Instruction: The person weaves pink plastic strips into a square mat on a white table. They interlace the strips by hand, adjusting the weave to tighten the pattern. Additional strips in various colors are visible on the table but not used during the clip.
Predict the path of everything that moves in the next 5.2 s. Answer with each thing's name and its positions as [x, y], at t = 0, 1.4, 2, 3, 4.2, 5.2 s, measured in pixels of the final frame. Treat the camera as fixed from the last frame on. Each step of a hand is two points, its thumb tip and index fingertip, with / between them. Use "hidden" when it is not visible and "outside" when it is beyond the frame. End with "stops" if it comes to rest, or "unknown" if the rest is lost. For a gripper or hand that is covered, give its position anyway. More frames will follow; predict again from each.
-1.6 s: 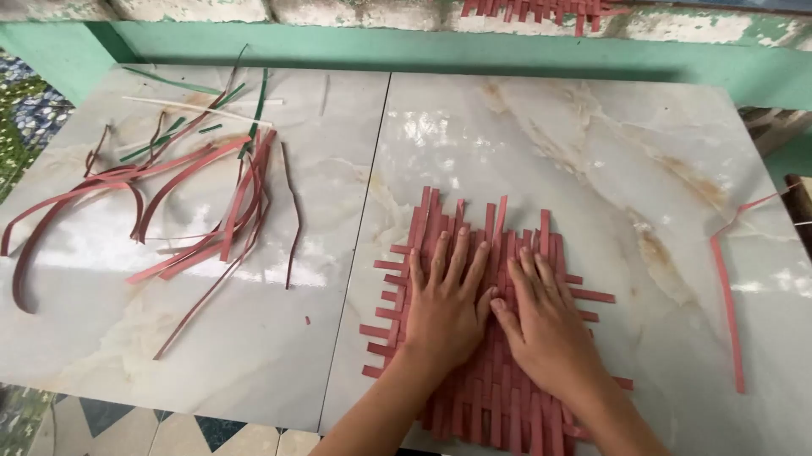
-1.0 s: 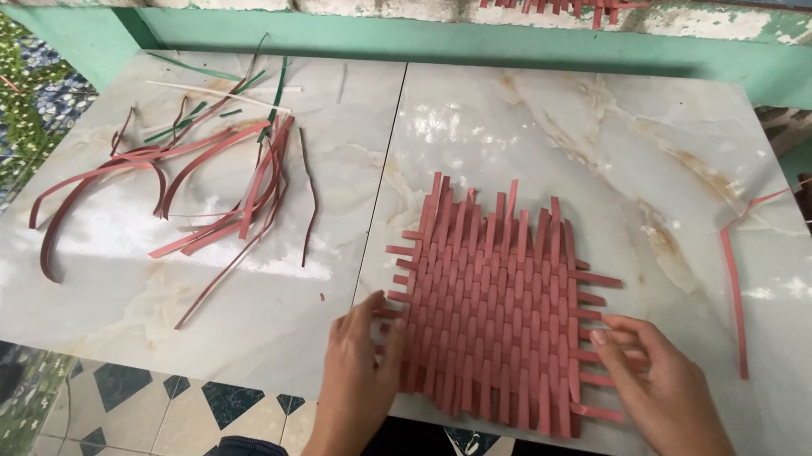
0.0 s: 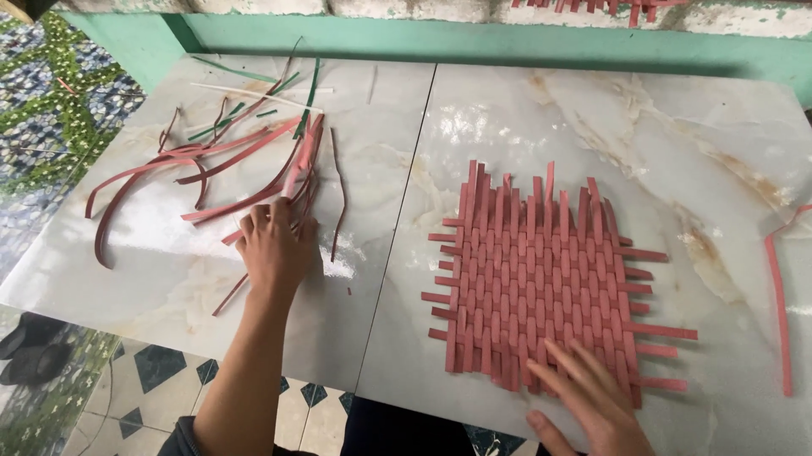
straight flat pink strip: [304, 152] [350, 108] [446, 154] stops
wavy pink strip: [289, 184] [308, 142] [494, 224] stops
thin pink strip: [241, 284] hidden [415, 305] stops
arched pink strip: [235, 206] [235, 206] [235, 206] [368, 187] [386, 210] [386, 210]
curved pink strip: [239, 157] [239, 157] [239, 157] [239, 157] [239, 149] [375, 208]
curved pink strip: hidden [259, 193] [259, 193] [259, 193] [263, 181] [360, 231]
curled pink strip: [171, 158] [171, 158] [171, 158] [171, 158] [171, 158] [207, 155]
left hand: [310, 221]/[286, 208] [301, 159]/[311, 135] [375, 200]/[358, 180] [360, 221]/[373, 233] [277, 180]/[239, 148] [229, 187]/[208, 145]
right hand: [533, 415]/[530, 361] [544, 368]/[555, 321] [541, 362]/[550, 318] [545, 363]/[556, 324] [554, 380]/[568, 334] [568, 378]/[578, 345]

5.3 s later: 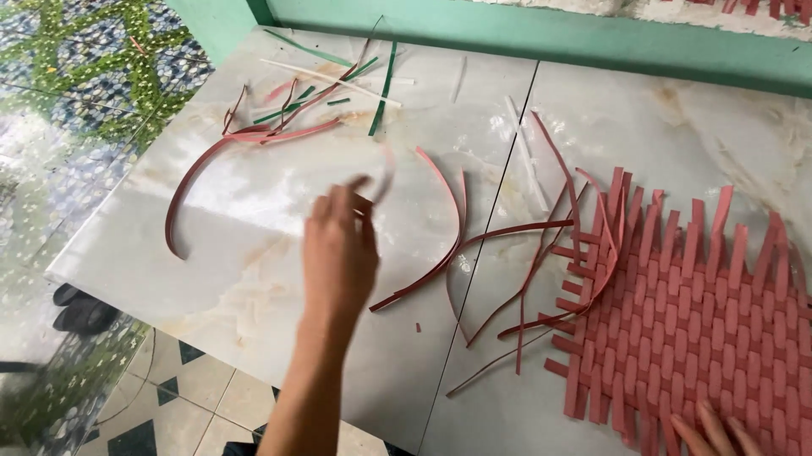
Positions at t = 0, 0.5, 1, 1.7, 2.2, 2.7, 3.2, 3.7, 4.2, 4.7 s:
long curved pink strip: [199, 162] [199, 162] [212, 181] [168, 175] [332, 183] [408, 170] stops
thin pink strip: [499, 360] [499, 360] [499, 360] [499, 360] [499, 360] [499, 360] [499, 360] [499, 360] [560, 306] [469, 242]
thin dark red strip: [523, 298] [523, 298] [523, 298] [523, 298] [523, 298] [523, 298] [485, 299] [294, 181] [279, 218] [279, 218]
thin bent pink strip: [529, 276] [529, 276] [529, 276] [529, 276] [529, 276] [529, 276] [523, 293] [313, 171] [279, 194] [279, 194]
curled pink strip: [378, 193] [462, 245] stops
left hand: [360, 220]/[366, 179] [247, 193]/[215, 171] [224, 258]/[222, 276] [106, 167]/[117, 174] [311, 228]/[326, 217] [544, 287]/[514, 273] [478, 326]/[473, 331] [297, 212]/[273, 198] [553, 319]/[553, 320] [481, 256]/[492, 248]
right hand: [653, 454]/[668, 415] outside/[671, 416] outside/[671, 413] outside/[671, 410] outside/[673, 416] outside/[680, 415] outside/[699, 429] outside/[701, 433] outside/[702, 430] outside/[716, 438]

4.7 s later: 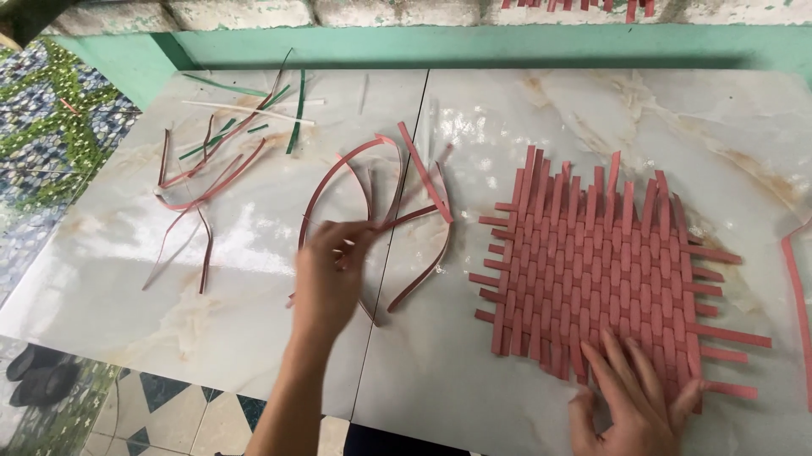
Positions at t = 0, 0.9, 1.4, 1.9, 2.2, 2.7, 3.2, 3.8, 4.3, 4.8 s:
woven pink mat: [596, 279] [596, 279] [596, 279] [596, 279] [596, 279] [596, 279] [581, 295] [592, 295] stops
straight flat pink strip: [425, 174] [425, 182] [737, 363] outside outside outside outside outside [784, 415] [769, 411]
thin pink strip: [374, 229] [200, 227] [200, 227] [200, 227] hidden hidden hidden hidden hidden hidden
left hand: [371, 235]/[380, 228] [437, 218]/[447, 211] unknown
right hand: [585, 391]/[586, 351] [589, 394]/[583, 349] [679, 429]/outside outside outside outside outside outside [810, 447]/[787, 428] [782, 444]/outside

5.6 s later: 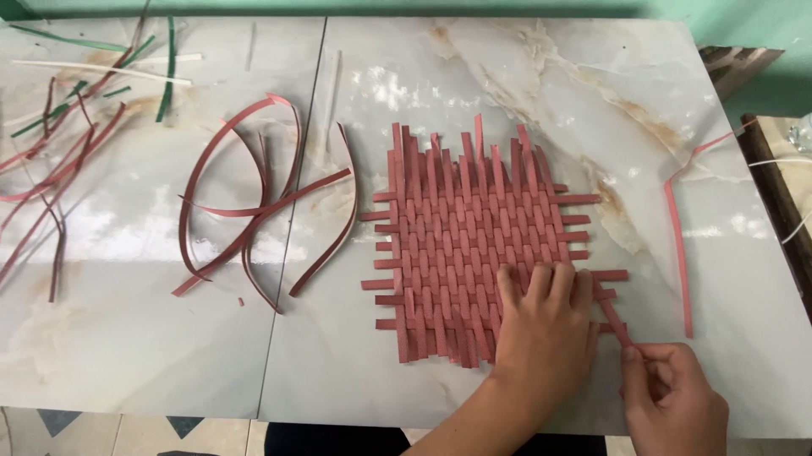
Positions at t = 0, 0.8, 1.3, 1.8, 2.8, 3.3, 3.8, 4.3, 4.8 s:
woven pink mat: [480, 251] [440, 228] [447, 243] [440, 253] stops
straight flat pink strip: [617, 323] [709, 356] [630, 348] [613, 341] [580, 355] [578, 358] [572, 349] [578, 338] [574, 339]
left hand: [591, 319]/[578, 280] [501, 272]/[491, 256] [526, 325]/[530, 303] [531, 309]/[531, 312] [523, 313]/[535, 307] [549, 318]/[541, 312] [547, 320]/[541, 309] [509, 306]/[536, 298] [510, 315]/[539, 288]
right hand: [628, 352]/[631, 362] [709, 388]/[699, 379] [637, 381]/[640, 338] [628, 374]/[620, 348] [585, 386]/[585, 357] [583, 389]/[579, 358] [576, 376]/[573, 346] [577, 354]/[572, 349] [575, 358]/[580, 355]

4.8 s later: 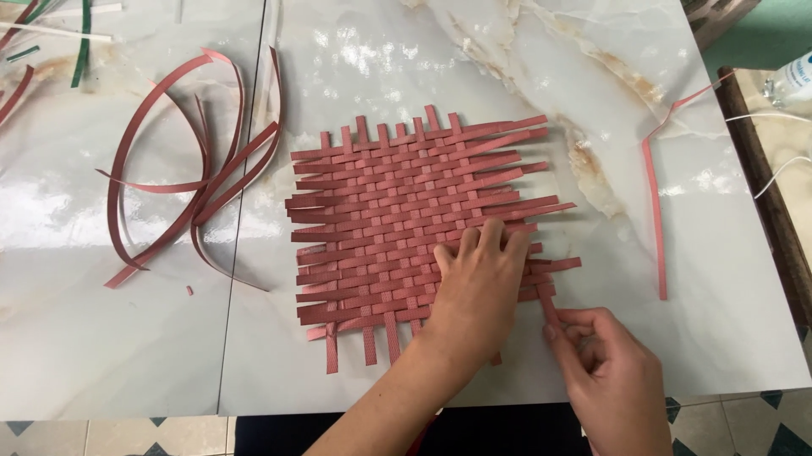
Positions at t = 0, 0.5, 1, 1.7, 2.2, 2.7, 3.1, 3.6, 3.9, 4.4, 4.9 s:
straight flat pink strip: [549, 309] [538, 303] [526, 302] [531, 306] [530, 304] [529, 303] [530, 302] [532, 308] [531, 308] [523, 303] [527, 310]
left hand: [484, 287]/[514, 258] [498, 276]/[515, 260] [507, 275]/[506, 259] [479, 270]/[505, 247] [482, 247]/[521, 249] [488, 250]/[526, 247] [493, 248]/[526, 238] [476, 253]/[518, 244] [482, 257]/[520, 245] [493, 249]/[518, 232] [491, 233]/[528, 233]
right hand: [550, 329]/[556, 325] [543, 318]/[540, 307] [529, 317]/[525, 298] [539, 331]/[534, 321] [540, 331]/[531, 319] [535, 326]/[529, 315] [537, 325]/[532, 313] [537, 340]/[538, 328] [538, 340]/[535, 323] [524, 326]/[527, 303] [526, 340]/[527, 309]

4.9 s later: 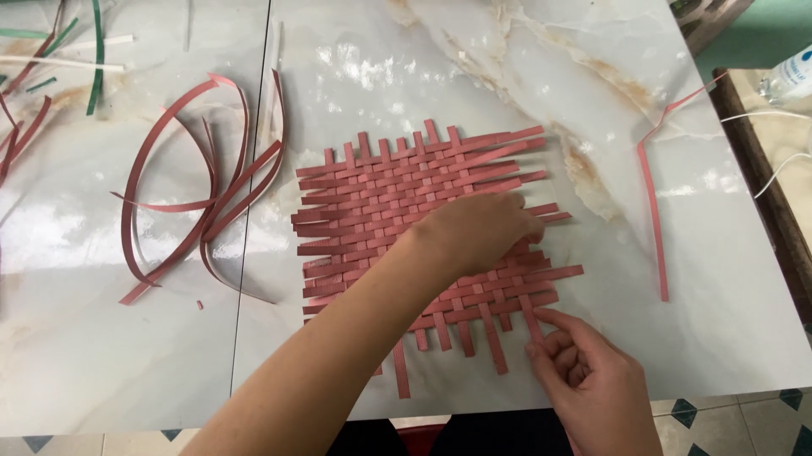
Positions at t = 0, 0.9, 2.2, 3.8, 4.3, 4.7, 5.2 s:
straight flat pink strip: [532, 319] [533, 323] [533, 327] [539, 352] [539, 352] [539, 352] [541, 335]
left hand: [492, 245]/[528, 244] [515, 229]/[540, 239] [519, 246]/[544, 241] [527, 232]/[534, 236] [526, 226]/[533, 231] [524, 227]/[532, 234] [512, 217]/[528, 235]

